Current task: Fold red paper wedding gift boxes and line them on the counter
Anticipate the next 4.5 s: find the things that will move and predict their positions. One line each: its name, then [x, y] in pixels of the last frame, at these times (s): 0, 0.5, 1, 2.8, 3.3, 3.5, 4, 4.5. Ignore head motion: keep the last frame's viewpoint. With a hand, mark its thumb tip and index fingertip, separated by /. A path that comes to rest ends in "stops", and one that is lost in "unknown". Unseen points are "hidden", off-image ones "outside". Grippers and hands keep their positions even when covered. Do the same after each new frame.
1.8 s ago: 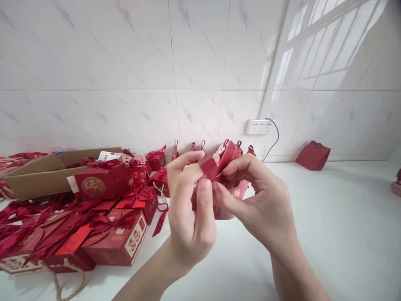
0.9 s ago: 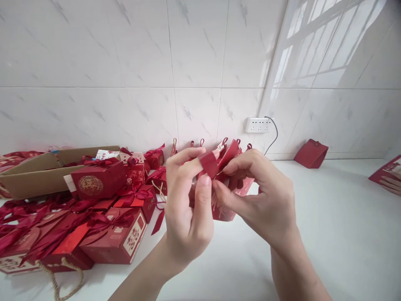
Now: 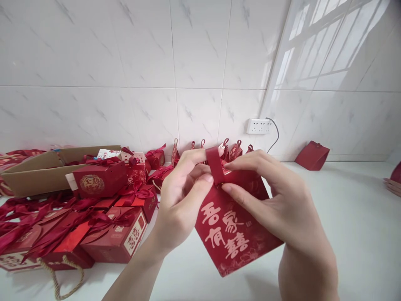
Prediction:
red triangular gift box with gold characters: [235, 222] [238, 228] [238, 229] [225, 203] [251, 167] [255, 169] [242, 177] [228, 193]
left hand: [210, 175]/[221, 151] [222, 183]/[227, 153] [216, 181]/[222, 155] [206, 163]/[208, 157] [237, 194]/[229, 147] [236, 193]/[214, 138] [239, 192]/[226, 150] [215, 166]/[219, 173]
right hand: [228, 183]/[225, 171] [229, 179]/[231, 178] [230, 179]/[230, 182] [237, 153]/[241, 153] [246, 149]/[243, 162] unknown

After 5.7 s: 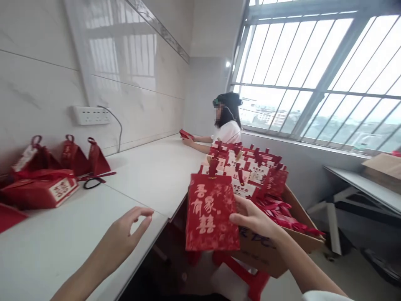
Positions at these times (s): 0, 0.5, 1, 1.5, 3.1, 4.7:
red triangular gift box with gold characters: [212, 212] [295, 196] [296, 205] [319, 172] hidden [111, 180]
left hand: [152, 219]/[153, 216] [155, 241]/[158, 236] [156, 244]/[158, 236] [154, 242]/[157, 235] [151, 255]/[162, 245] [135, 240]/[146, 228]
right hand: [229, 217]/[216, 200] [272, 205]/[263, 193] [285, 214]/[281, 212] [318, 184]/[329, 177] [201, 157]/[203, 152] [124, 165]/[121, 171]

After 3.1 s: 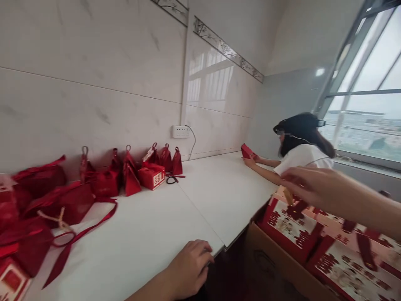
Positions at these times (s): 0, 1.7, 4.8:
red triangular gift box with gold characters: hidden [185, 179] [131, 200]
plain red gift box with window: [249, 153] [249, 153] [229, 169]
left hand: [203, 270]/[214, 266] [194, 244]/[205, 237] [130, 210]/[108, 206]
right hand: [280, 185]/[285, 180] [194, 170]/[191, 174] [228, 170]/[231, 169]

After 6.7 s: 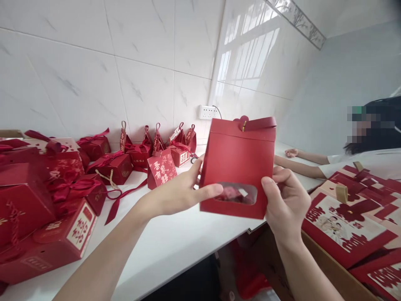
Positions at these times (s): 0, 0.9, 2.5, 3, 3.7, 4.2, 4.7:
red triangular gift box with gold characters: [162, 171] [163, 173] [158, 195] [154, 195] [160, 196] stops
red hexagonal box with red cord handle: [22, 201] [22, 201] outside [220, 195] [244, 160] [259, 139] [259, 139]
red hexagonal box with cream label: [53, 242] [53, 242] [53, 242] [53, 242] [51, 244] [180, 270] [250, 140]
left hand: [224, 188]/[213, 161] [160, 171]/[153, 171] [172, 163]/[172, 172] [153, 162]/[151, 171] [76, 232]/[45, 222] outside/[183, 256] outside

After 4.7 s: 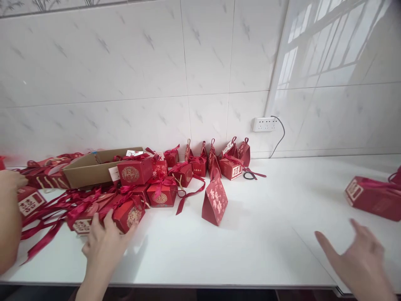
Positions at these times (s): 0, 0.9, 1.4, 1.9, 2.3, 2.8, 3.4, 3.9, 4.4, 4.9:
red triangular gift box with gold characters: [215, 202] [215, 202] [215, 202] [215, 202] [215, 202] [215, 195] [230, 206] [225, 209] stops
red hexagonal box with gold rope handle: [125, 215] [258, 261] [309, 156] stops
red hexagonal box with gold emblem: [135, 171] [135, 171] [132, 170] [259, 243] [319, 232] [294, 156] stops
left hand: [132, 218]/[108, 205] [231, 294]/[229, 250] [143, 167]/[109, 163] [236, 264]/[206, 198] [226, 252]/[232, 228] [210, 186]/[207, 183] [226, 201]/[223, 193] [223, 192]/[221, 194] [222, 194]/[221, 193] [220, 194]/[215, 191]

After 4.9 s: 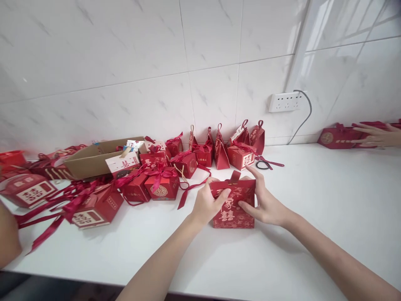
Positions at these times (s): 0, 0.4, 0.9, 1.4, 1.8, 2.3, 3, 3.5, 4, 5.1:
red triangular gift box with gold characters: [233, 203] [255, 181] [276, 194] [232, 209] [226, 205] [233, 191] [242, 180] [258, 161] [260, 157] [290, 146]
left hand: [227, 188]/[221, 185] [221, 196]/[226, 185] [247, 220]/[249, 193] [197, 177]/[213, 179] [206, 169]/[205, 172] [206, 170]/[207, 168] [227, 184]/[222, 171] [224, 186]/[217, 168] [240, 201]/[237, 190] [236, 210]/[242, 217]
right hand: [239, 199]/[239, 172] [244, 178]/[235, 183] [251, 182]/[240, 198] [240, 187]/[230, 184] [234, 189]/[229, 183] [243, 176]/[239, 178] [246, 178]/[242, 178] [271, 162]/[270, 163] [274, 158]/[269, 159] [289, 155]/[295, 153]

